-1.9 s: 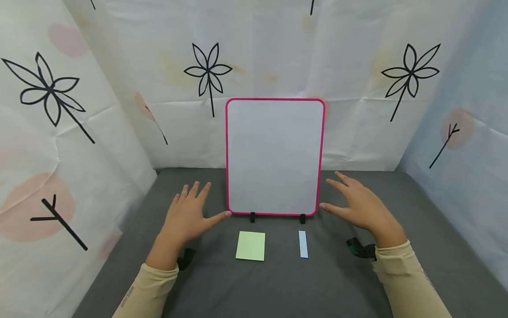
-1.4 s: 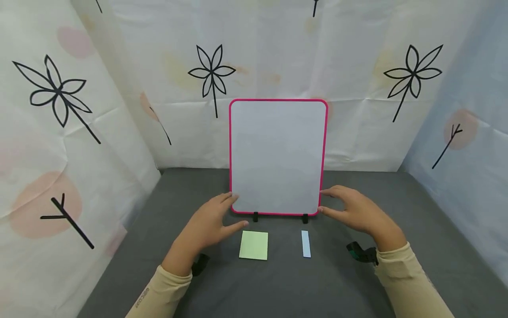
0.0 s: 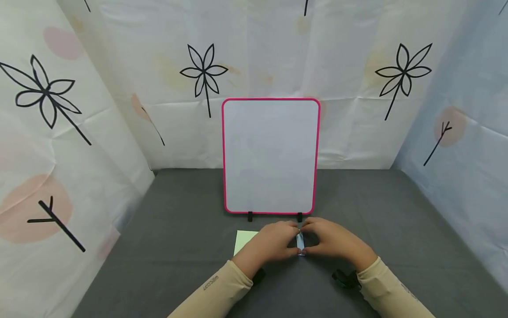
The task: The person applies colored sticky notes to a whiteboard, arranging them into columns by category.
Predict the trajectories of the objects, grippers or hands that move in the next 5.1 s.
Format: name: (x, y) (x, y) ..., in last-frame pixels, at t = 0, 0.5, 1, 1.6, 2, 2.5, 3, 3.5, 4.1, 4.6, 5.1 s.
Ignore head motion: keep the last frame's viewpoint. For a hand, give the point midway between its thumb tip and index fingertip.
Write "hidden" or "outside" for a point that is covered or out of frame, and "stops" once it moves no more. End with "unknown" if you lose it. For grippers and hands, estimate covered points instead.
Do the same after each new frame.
left hand: (300, 247) (298, 249) (299, 248) (298, 248) (297, 250) (296, 253) (295, 254) (294, 255) (294, 255) stops

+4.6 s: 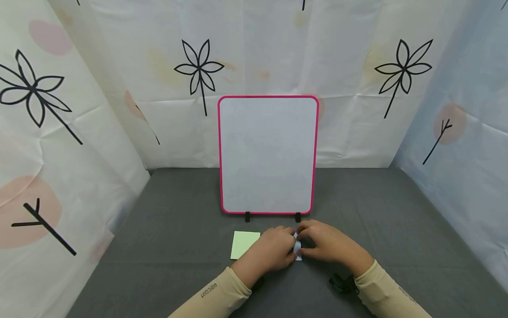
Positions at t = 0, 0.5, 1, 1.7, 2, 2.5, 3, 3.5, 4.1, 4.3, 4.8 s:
light blue sticky note strip: (298, 246) (298, 245) (298, 246) (300, 242) (300, 241) (297, 238) (299, 243) (297, 235) stops
narrow light blue sticky note pad: (298, 250) (298, 251) (298, 251) (298, 252) (298, 252) (299, 251) (299, 251) (302, 255) (295, 237) stops
left hand: (291, 255) (291, 252) (292, 251) (294, 251) (294, 251) (293, 248) (296, 248) (297, 257) (298, 260) stops

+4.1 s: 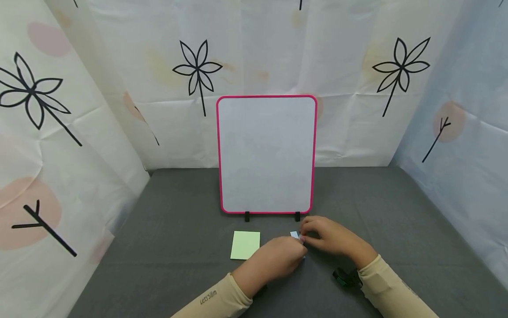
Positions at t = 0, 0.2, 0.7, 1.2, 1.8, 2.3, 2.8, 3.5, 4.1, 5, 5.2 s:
light blue sticky note strip: (298, 237) (298, 238) (298, 238) (298, 236) (299, 235) (300, 233) (302, 231) (304, 229) (305, 227) (311, 212) (312, 210)
right hand: (301, 242) (301, 242) (301, 241) (301, 241) (302, 240) (305, 233) (309, 230) (312, 227) (313, 224) (320, 214) (320, 214)

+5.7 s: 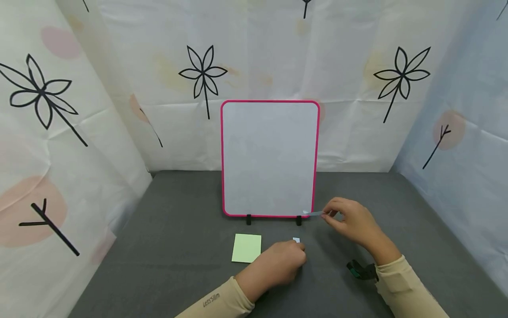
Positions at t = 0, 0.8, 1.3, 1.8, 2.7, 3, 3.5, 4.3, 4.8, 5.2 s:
light blue sticky note strip: (314, 214) (304, 166) (301, 148) (298, 148) (298, 151) stops
narrow light blue sticky note pad: (297, 240) (297, 254) stops
left hand: (293, 267) (289, 258) (283, 248) (282, 246) (285, 210) (283, 181) (283, 153) (289, 153) stops
right hand: (323, 218) (314, 174) (309, 155) (304, 155) (295, 163) (295, 163) (296, 158) stops

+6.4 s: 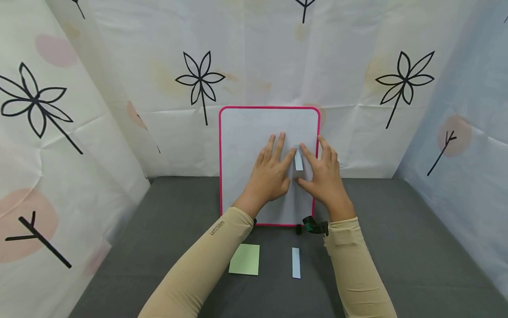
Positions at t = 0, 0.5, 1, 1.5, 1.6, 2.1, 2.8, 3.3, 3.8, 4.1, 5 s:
left hand: (290, 162) (290, 165) (291, 166) (292, 160) (293, 162) (292, 163) (291, 162) (290, 176) (289, 198) (288, 212) (287, 221)
right hand: (300, 163) (297, 166) (298, 165) (298, 164) (297, 164) (297, 164) (298, 165) (299, 164) (299, 164) (298, 165) (290, 174)

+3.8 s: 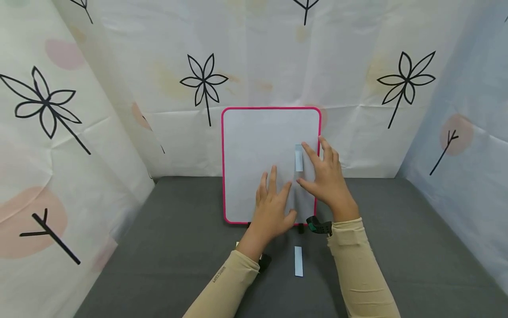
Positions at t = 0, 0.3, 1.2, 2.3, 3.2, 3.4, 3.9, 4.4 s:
left hand: (291, 197) (290, 211) (289, 219) (287, 221) (286, 224) (287, 225) (293, 235) (296, 257)
right hand: (300, 163) (300, 164) (292, 174) (292, 196) (302, 229) (302, 235) (300, 252) (297, 262)

